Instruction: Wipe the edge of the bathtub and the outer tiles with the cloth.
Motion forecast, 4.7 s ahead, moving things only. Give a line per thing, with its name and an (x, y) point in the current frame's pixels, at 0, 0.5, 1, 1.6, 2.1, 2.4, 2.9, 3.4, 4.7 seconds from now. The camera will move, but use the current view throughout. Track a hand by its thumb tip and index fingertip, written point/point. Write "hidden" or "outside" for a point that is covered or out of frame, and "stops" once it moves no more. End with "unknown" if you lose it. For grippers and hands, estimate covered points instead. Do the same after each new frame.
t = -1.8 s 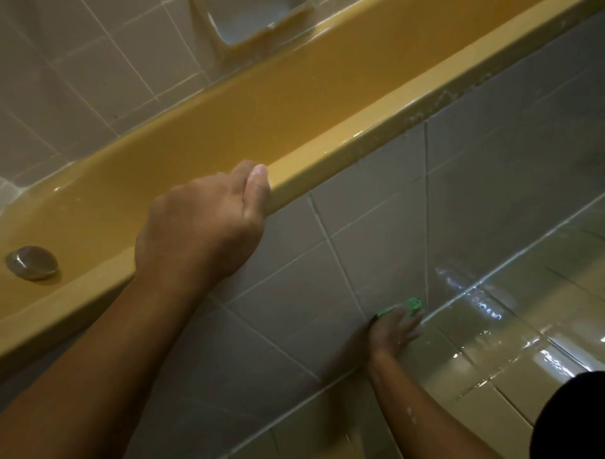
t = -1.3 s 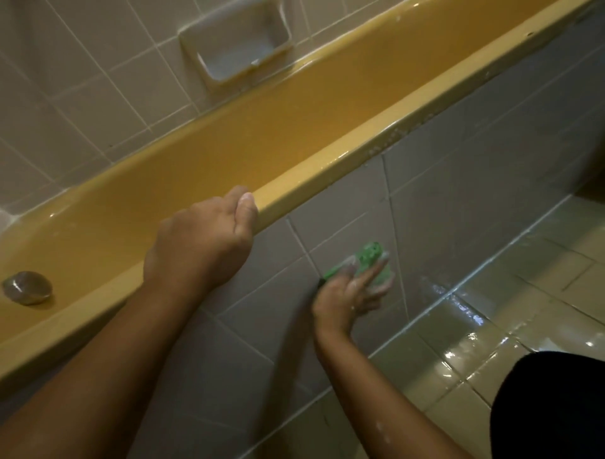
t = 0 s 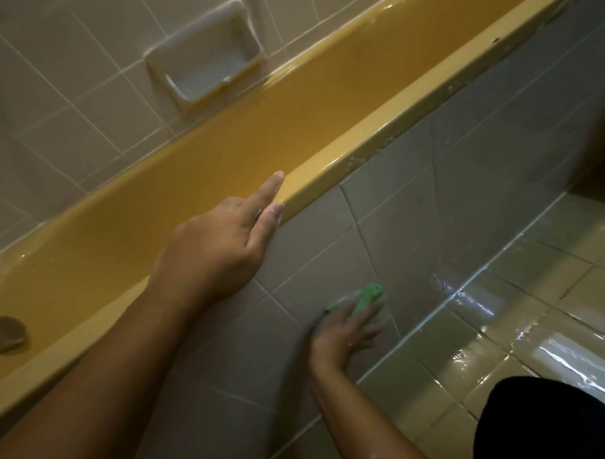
green cloth: (359, 303) (348, 211) (406, 320) (367, 210) (424, 247) (432, 298) (406, 175) (447, 215) (480, 173)
left hand: (276, 210)/(281, 166) (294, 183)/(302, 152) (301, 185)/(311, 148) (312, 184)/(321, 143) (353, 164)/(362, 120) (364, 158)/(373, 111) (381, 140)/(398, 101) (402, 134)/(419, 88) (441, 101)/(444, 64)
right hand: (358, 294)/(383, 297) (320, 230)/(352, 192) (406, 317)/(418, 326) (350, 208)/(392, 185) (421, 241)/(449, 237) (436, 293)/(446, 304) (393, 176)/(423, 151) (448, 214)/(464, 206) (478, 170)/(506, 157)

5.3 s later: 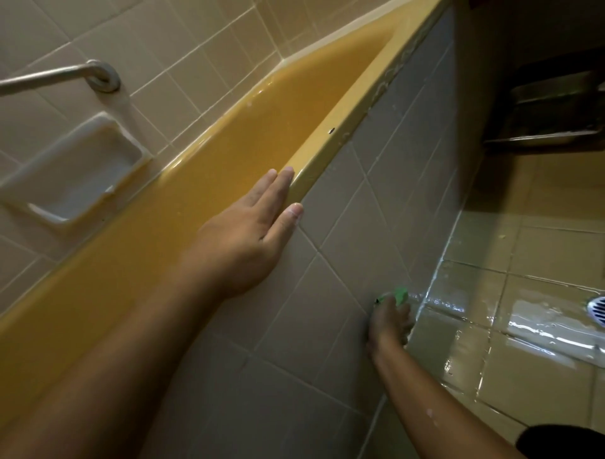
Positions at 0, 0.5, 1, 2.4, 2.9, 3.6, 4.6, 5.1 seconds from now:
green cloth: (393, 300) (334, 186) (404, 312) (421, 285) (391, 180) (428, 192) (418, 123) (439, 232)
left hand: (297, 205)/(293, 160) (294, 190)/(295, 156) (318, 182)/(306, 145) (351, 120)/(344, 102) (348, 114)/(344, 100) (374, 86)/(364, 76) (409, 28)/(387, 47) (408, 44)/(388, 47)
right hand: (394, 296)/(405, 305) (322, 192)/(343, 153) (403, 306)/(416, 310) (420, 280)/(426, 287) (393, 175)/(410, 167) (430, 189)/(441, 184) (412, 122)/(424, 103) (440, 227)/(450, 233)

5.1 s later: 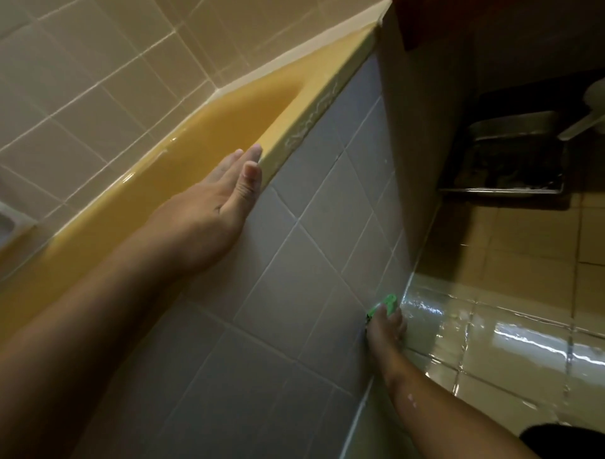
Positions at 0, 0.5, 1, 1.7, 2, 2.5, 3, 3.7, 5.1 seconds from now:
green cloth: (383, 309) (352, 276) (396, 287) (421, 302) (416, 323) (400, 297) (402, 295) (394, 293) (409, 317)
left hand: (249, 164)/(259, 136) (271, 162)/(263, 135) (310, 170)/(279, 145) (383, 278)/(398, 271) (357, 311)/(382, 303) (365, 305)/(367, 262) (393, 312)/(385, 276) (375, 276)/(356, 289) (407, 298)/(401, 300)
right hand: (382, 307)/(396, 309) (347, 268)/(359, 252) (384, 269)/(393, 258) (429, 279)/(417, 256) (446, 250)/(399, 272) (417, 251)/(446, 209) (397, 288)/(389, 248) (384, 243)/(387, 243) (413, 296)/(408, 280)

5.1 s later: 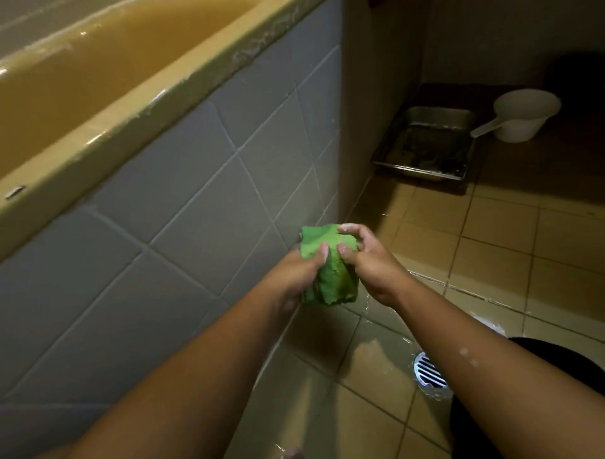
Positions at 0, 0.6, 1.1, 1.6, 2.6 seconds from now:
green cloth: (330, 265) (326, 230) (277, 124) (259, 82) (314, 231)
left hand: (331, 247)/(325, 251) (322, 224)/(310, 204) (271, 114)/(253, 139) (236, 45)/(240, 15) (241, 42)/(253, 11)
right hand: (337, 246)/(335, 231) (338, 224)/(335, 204) (292, 111)/(301, 90) (267, 79)/(288, 52) (320, 221)/(320, 226)

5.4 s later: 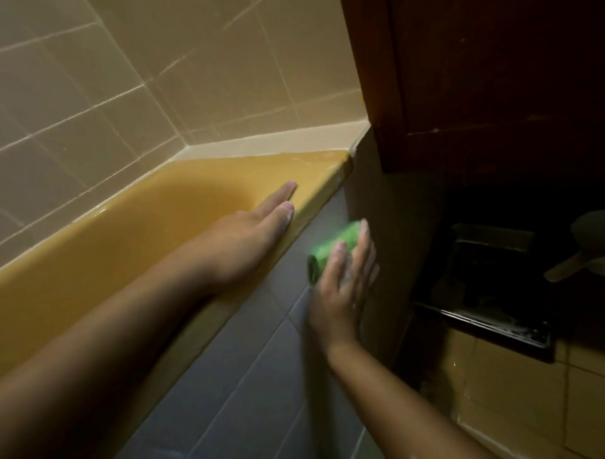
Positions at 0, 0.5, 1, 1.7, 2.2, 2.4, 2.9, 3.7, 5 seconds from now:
green cloth: (335, 252) (386, 257) (382, 304) (306, 167) (287, 220) (318, 209) (315, 185) (300, 194) (150, 330)
left hand: (285, 204)/(294, 171) (303, 183)/(303, 163) (301, 189)/(301, 171) (254, 210)/(253, 220) (256, 147)/(266, 150) (309, 136)/(304, 158) (342, 160)/(311, 171) (324, 164)/(304, 177) (203, 314)/(186, 308)
right hand: (347, 250)/(365, 228) (383, 265)/(397, 258) (392, 307)/(395, 300) (303, 141)/(290, 143) (278, 186)/(261, 177) (319, 158)/(303, 158) (346, 164)/(325, 153) (339, 177)/(316, 163) (240, 258)/(215, 250)

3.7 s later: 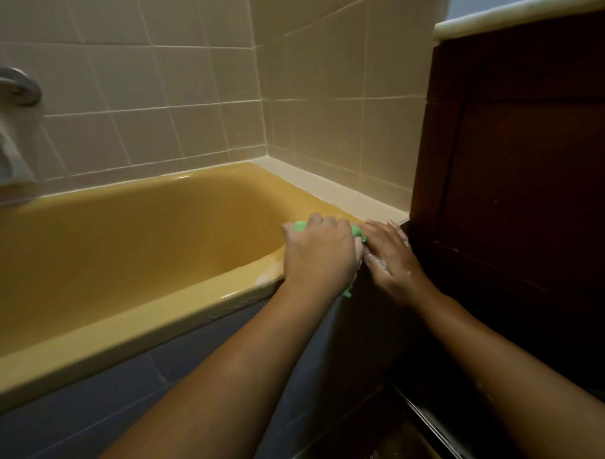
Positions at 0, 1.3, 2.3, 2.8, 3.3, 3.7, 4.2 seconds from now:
green cloth: (329, 248) (191, 292) (39, 348) outside outside outside outside
left hand: (356, 237)/(338, 237) (227, 300)/(217, 290) (91, 320)/(81, 334) (24, 361)/(13, 369) outside outside outside
right hand: (364, 249)/(353, 229) (266, 275)/(252, 259) (162, 310)/(165, 300) (106, 333)/(125, 325) outside outside outside

